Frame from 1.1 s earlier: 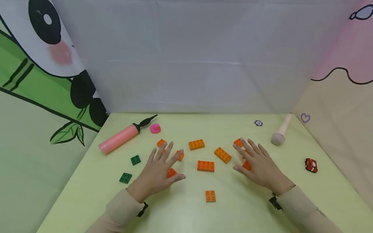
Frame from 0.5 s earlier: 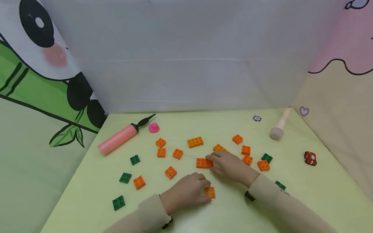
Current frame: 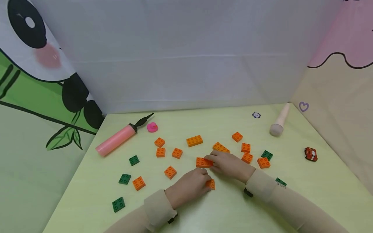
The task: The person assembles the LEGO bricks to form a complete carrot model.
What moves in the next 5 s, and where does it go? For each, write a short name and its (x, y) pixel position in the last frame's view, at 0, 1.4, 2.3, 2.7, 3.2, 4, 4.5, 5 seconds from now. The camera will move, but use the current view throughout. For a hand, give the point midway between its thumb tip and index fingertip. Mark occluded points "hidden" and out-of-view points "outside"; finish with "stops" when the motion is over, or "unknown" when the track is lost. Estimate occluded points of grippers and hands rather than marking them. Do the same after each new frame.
orange 2x4 brick: (204, 162) (209, 177) stops
light orange 2x4 brick: (221, 148) (221, 148) (219, 148) (219, 151) (220, 171) stops
left hand: (204, 185) (199, 178) (200, 177) (200, 176) (200, 176) (200, 176) (198, 148) (191, 141)
right hand: (202, 164) (207, 179) (212, 149) (213, 151) (213, 171) (210, 174) stops

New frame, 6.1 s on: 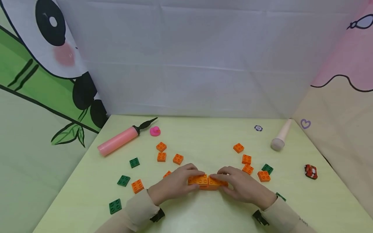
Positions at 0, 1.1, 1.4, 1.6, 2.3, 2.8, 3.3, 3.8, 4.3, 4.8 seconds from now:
orange 2x2 brick: (264, 176) (264, 176) (264, 176) (264, 176) (264, 176) (263, 176) (261, 174) (229, 175) (224, 178) (224, 178)
right hand: (210, 182) (210, 181) (210, 181) (210, 181) (230, 175) (254, 177) (252, 175) (221, 176) (215, 178) (215, 177)

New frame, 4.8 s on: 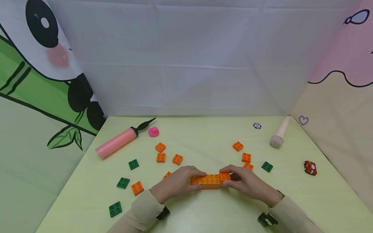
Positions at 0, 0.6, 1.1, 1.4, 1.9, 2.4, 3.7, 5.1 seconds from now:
orange 2x2 brick: (248, 166) (248, 167) (247, 168) (244, 167) (218, 173) (215, 178) (215, 178) (218, 176)
orange 2x2 brick: (138, 188) (138, 188) (138, 188) (138, 188) (138, 188) (138, 188) (138, 188) (157, 174)
left hand: (200, 180) (200, 180) (200, 181) (200, 181) (200, 181) (200, 181) (196, 179) (157, 174)
right hand: (215, 177) (223, 169) (239, 168) (235, 167) (213, 174) (209, 179) (210, 176) (214, 177)

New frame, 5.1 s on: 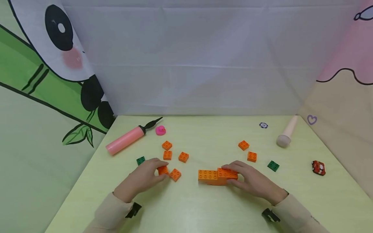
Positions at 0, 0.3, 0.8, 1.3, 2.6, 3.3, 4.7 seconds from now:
orange 2x2 brick: (163, 170) (196, 168) (208, 172) (209, 172) (212, 171) stops
orange 2x2 brick: (175, 175) (175, 175) (175, 175) (175, 175) (175, 175) (178, 173) (201, 171)
left hand: (164, 171) (196, 167) (208, 171) (209, 172) (174, 175) (177, 173) (200, 170)

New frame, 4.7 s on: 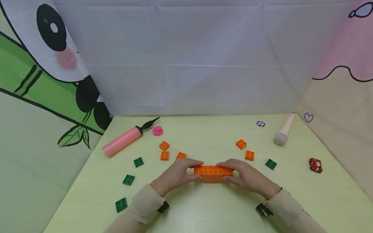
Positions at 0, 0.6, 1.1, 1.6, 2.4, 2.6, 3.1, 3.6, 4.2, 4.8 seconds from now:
orange 2x2 brick: (249, 155) (249, 155) (250, 155) (245, 153) (226, 167) stops
orange 2x2 brick: (241, 144) (241, 144) (241, 144) (241, 144) (241, 144) (241, 144) (241, 144) (241, 144) (240, 143) (217, 159)
right hand: (214, 171) (218, 166) (242, 154) (236, 153) (218, 167) (217, 168) (217, 168) (224, 147) (233, 144) (213, 161)

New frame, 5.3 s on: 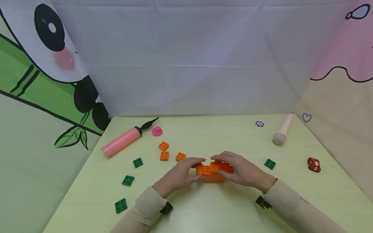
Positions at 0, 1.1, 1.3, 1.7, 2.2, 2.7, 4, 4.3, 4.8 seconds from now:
orange 2x2 brick: (164, 156) (164, 156) (164, 156) (164, 156) (165, 156) (164, 157) (205, 165) stops
left hand: (199, 168) (200, 168) (200, 169) (195, 165) (165, 156) (165, 157) (205, 165) stops
right hand: (210, 166) (211, 169) (216, 169) (220, 169) (219, 169) (219, 169) (217, 167) stops

